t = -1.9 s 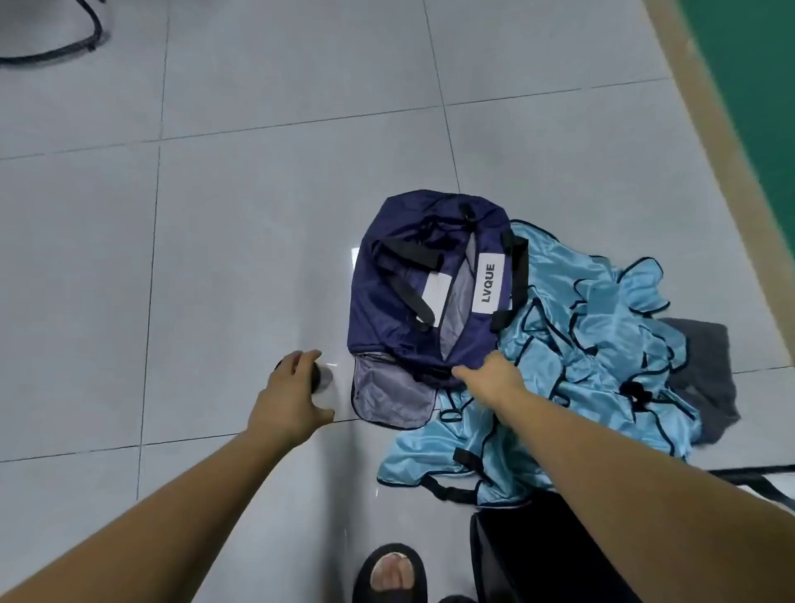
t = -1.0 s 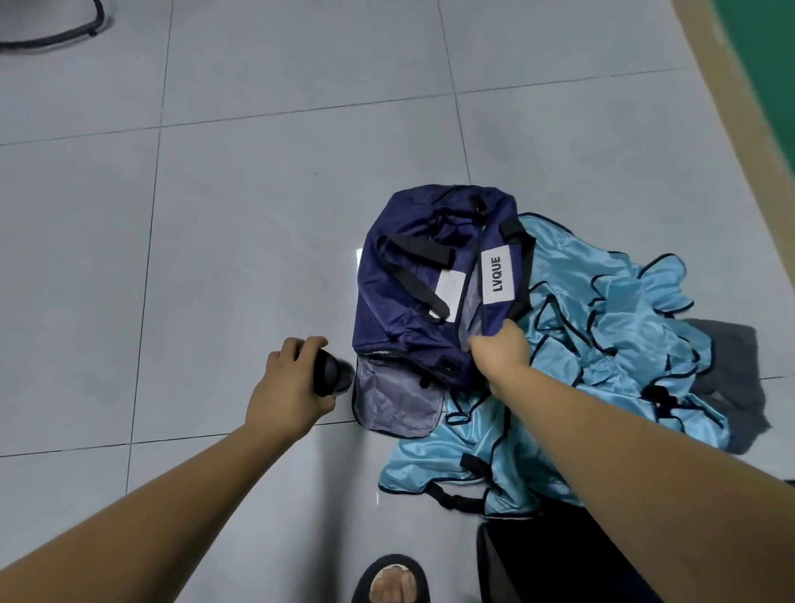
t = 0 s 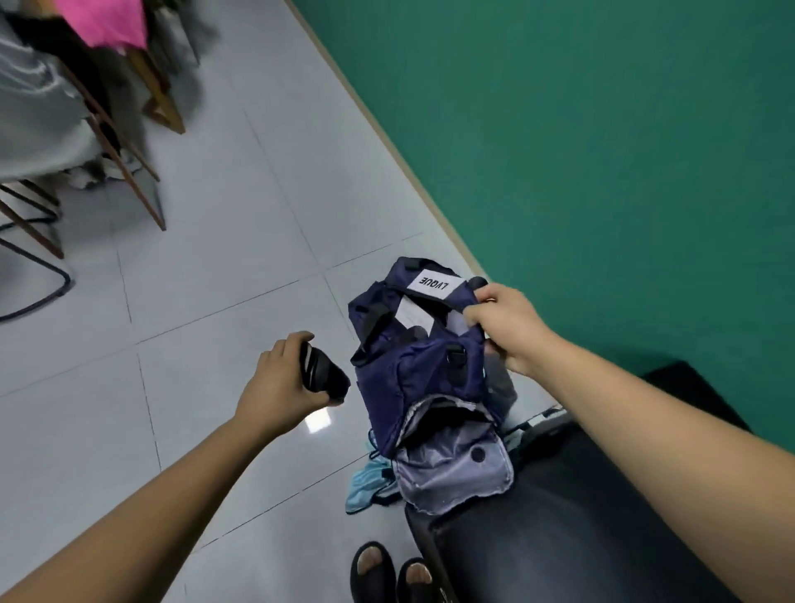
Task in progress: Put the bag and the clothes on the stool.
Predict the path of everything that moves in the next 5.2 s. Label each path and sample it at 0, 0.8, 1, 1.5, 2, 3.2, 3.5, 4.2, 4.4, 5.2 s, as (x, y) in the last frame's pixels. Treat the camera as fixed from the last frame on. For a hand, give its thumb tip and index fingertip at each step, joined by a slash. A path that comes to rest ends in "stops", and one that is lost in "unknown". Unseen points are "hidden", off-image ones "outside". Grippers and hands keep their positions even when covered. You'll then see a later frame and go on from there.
purple duffel bag: (422, 373) outside outside outside outside outside outside outside outside outside
black water bottle: (323, 373) (787, 577) outside outside outside outside outside outside outside outside
left hand: (341, 401)/(313, 339) outside outside outside outside outside outside outside outside outside
right hand: (465, 327)/(462, 310) outside outside unknown

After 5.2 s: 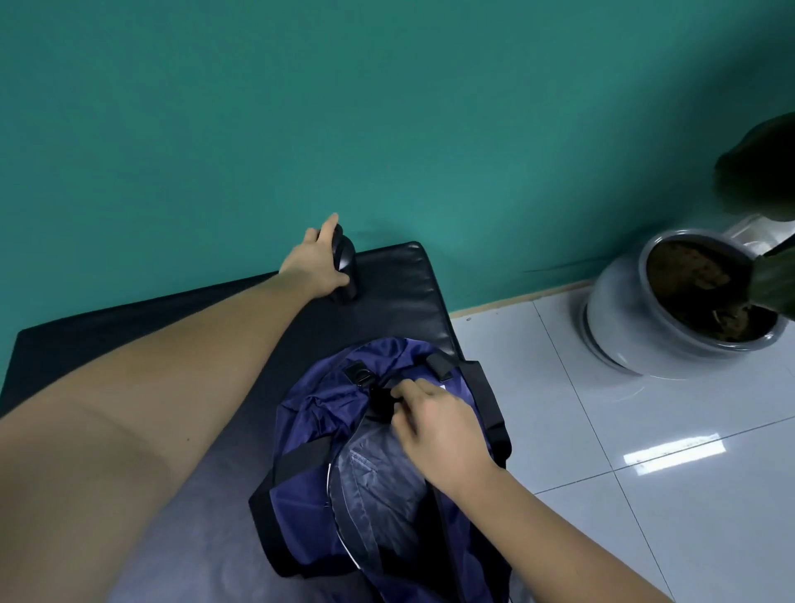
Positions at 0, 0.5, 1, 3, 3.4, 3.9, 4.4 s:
purple duffel bag: (379, 479) (377, 458) stops
large bunch of blue vests: outside outside outside (110, 563) (102, 558) (26, 569) outside
left hand: (344, 280)/(333, 213) (265, 374)/(244, 347) outside (35, 592)/(30, 569) outside/(34, 597) outside outside
right hand: (400, 404)/(394, 394) (321, 399)/(317, 391) outside (100, 574)/(149, 558) outside/(62, 580) outside outside

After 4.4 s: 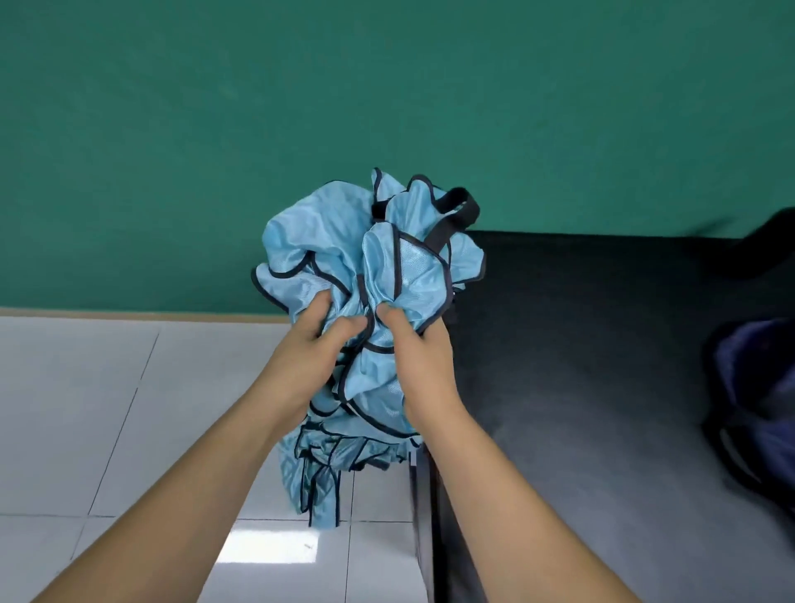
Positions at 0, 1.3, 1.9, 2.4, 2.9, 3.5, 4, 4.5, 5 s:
large bunch of blue vests: (366, 292) (504, 248) stops
small bunch of blue vests with grey towel: (329, 466) (329, 466) (329, 466) (329, 466) (338, 433) (324, 458) (293, 379) (498, 339) (544, 403)
left hand: (363, 312)/(347, 281) (469, 299)/(465, 287) (309, 441)/(301, 429) (314, 483)/(287, 457) (300, 453)/(299, 408) (308, 452)/(307, 425) (282, 371)/(280, 327) (522, 297)/(504, 250) (549, 384)/(529, 335)
right hand: (382, 311)/(389, 290) (502, 321)/(496, 306) (329, 432)/(337, 423) (347, 432)/(348, 387) (356, 435)/(346, 403) (317, 430)/(318, 421) (296, 344)/(301, 326) (552, 280)/(542, 250) (598, 361)/(584, 337)

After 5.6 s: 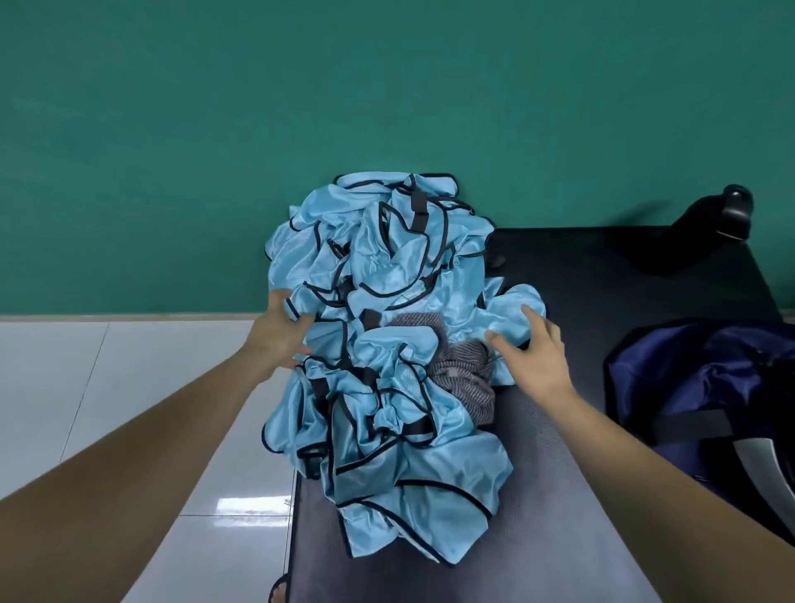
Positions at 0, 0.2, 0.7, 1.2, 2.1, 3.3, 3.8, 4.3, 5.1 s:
purple duffel bag: (711, 410) (711, 410) (711, 410) (711, 410) (711, 410) (711, 410) (706, 464) (678, 468) (721, 420)
large bunch of blue vests: (385, 255) (386, 256) (395, 264) (401, 260) (407, 256) (415, 263) stops
left hand: (311, 313)/(290, 296) (326, 301)/(303, 306) (403, 313)/(405, 336) (318, 279)/(289, 279) (356, 255)/(343, 250) (532, 398)/(521, 370) outside (789, 462)/(765, 454) (772, 409)/(758, 359)
right hand: (488, 332)/(522, 307) (485, 325)/(520, 304) (428, 338)/(435, 329) (492, 279)/(519, 261) (476, 279)/(483, 264) (735, 463)/(720, 446) outside outside outside

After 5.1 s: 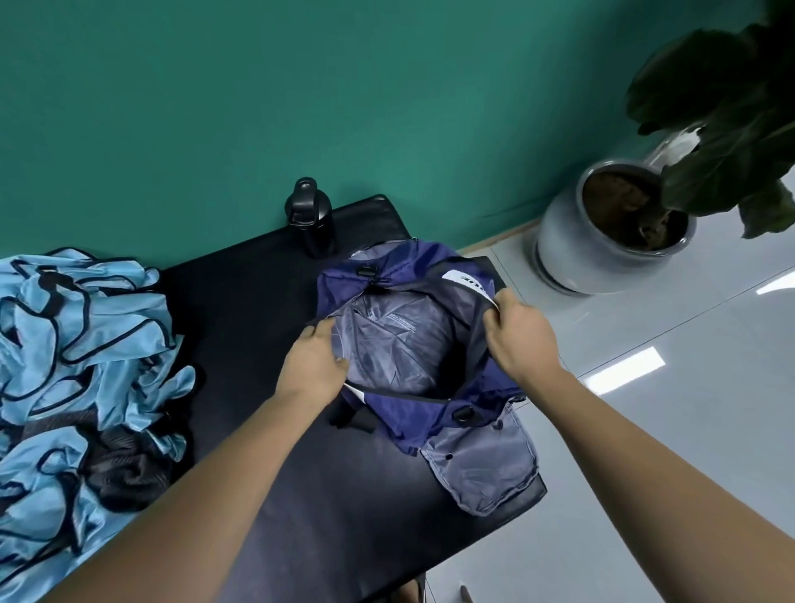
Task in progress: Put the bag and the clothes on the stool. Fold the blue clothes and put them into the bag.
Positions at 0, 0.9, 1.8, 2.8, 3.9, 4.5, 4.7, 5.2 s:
purple duffel bag: (416, 354) (417, 376) (441, 383) stops
blue vest with black trim: hidden hidden outside (89, 591) outside outside outside outside
left hand: (339, 359)/(333, 320) (365, 403)/(357, 366) (216, 470)/(208, 452) (166, 546)/(164, 540) outside/(225, 601) outside outside outside
right hand: (492, 309)/(502, 318) (486, 363)/(495, 367) (321, 406)/(323, 386) (191, 517)/(199, 520) (296, 541)/(301, 530) outside/(280, 570) (295, 596)/(301, 596) outside

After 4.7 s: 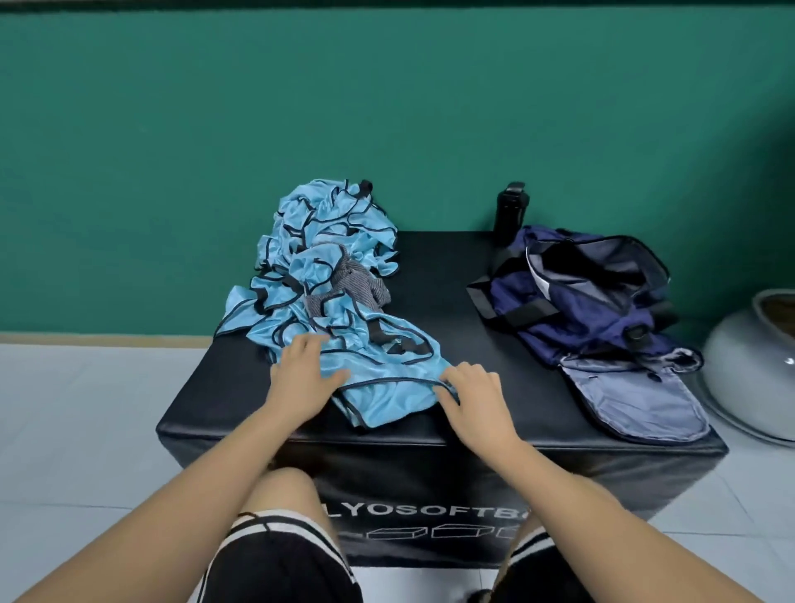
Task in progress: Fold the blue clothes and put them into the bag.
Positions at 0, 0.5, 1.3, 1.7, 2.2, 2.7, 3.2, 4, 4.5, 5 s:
blue vest with black trim: (373, 370) (424, 325) (390, 365) (363, 425) (437, 390) (527, 388) (454, 422) (475, 379) (457, 435) (475, 464)
left hand: (346, 371)/(329, 346) (350, 236)/(346, 256) (409, 61)/(347, 124) (447, 2)/(401, 105) (366, 90)/(336, 129) (511, 170)/(463, 180) (312, 168)/(305, 135) (223, 206)/(235, 255) (245, 174)/(282, 226) (297, 250)/(291, 235)
right hand: (438, 388)/(442, 392) (508, 257)/(510, 275) (464, 200)/(470, 121) (493, 120)/(517, 120) (647, 55)/(639, 93) outside outside (673, 98)/(647, 124) (670, 209)/(621, 217) (671, 219)/(621, 215)

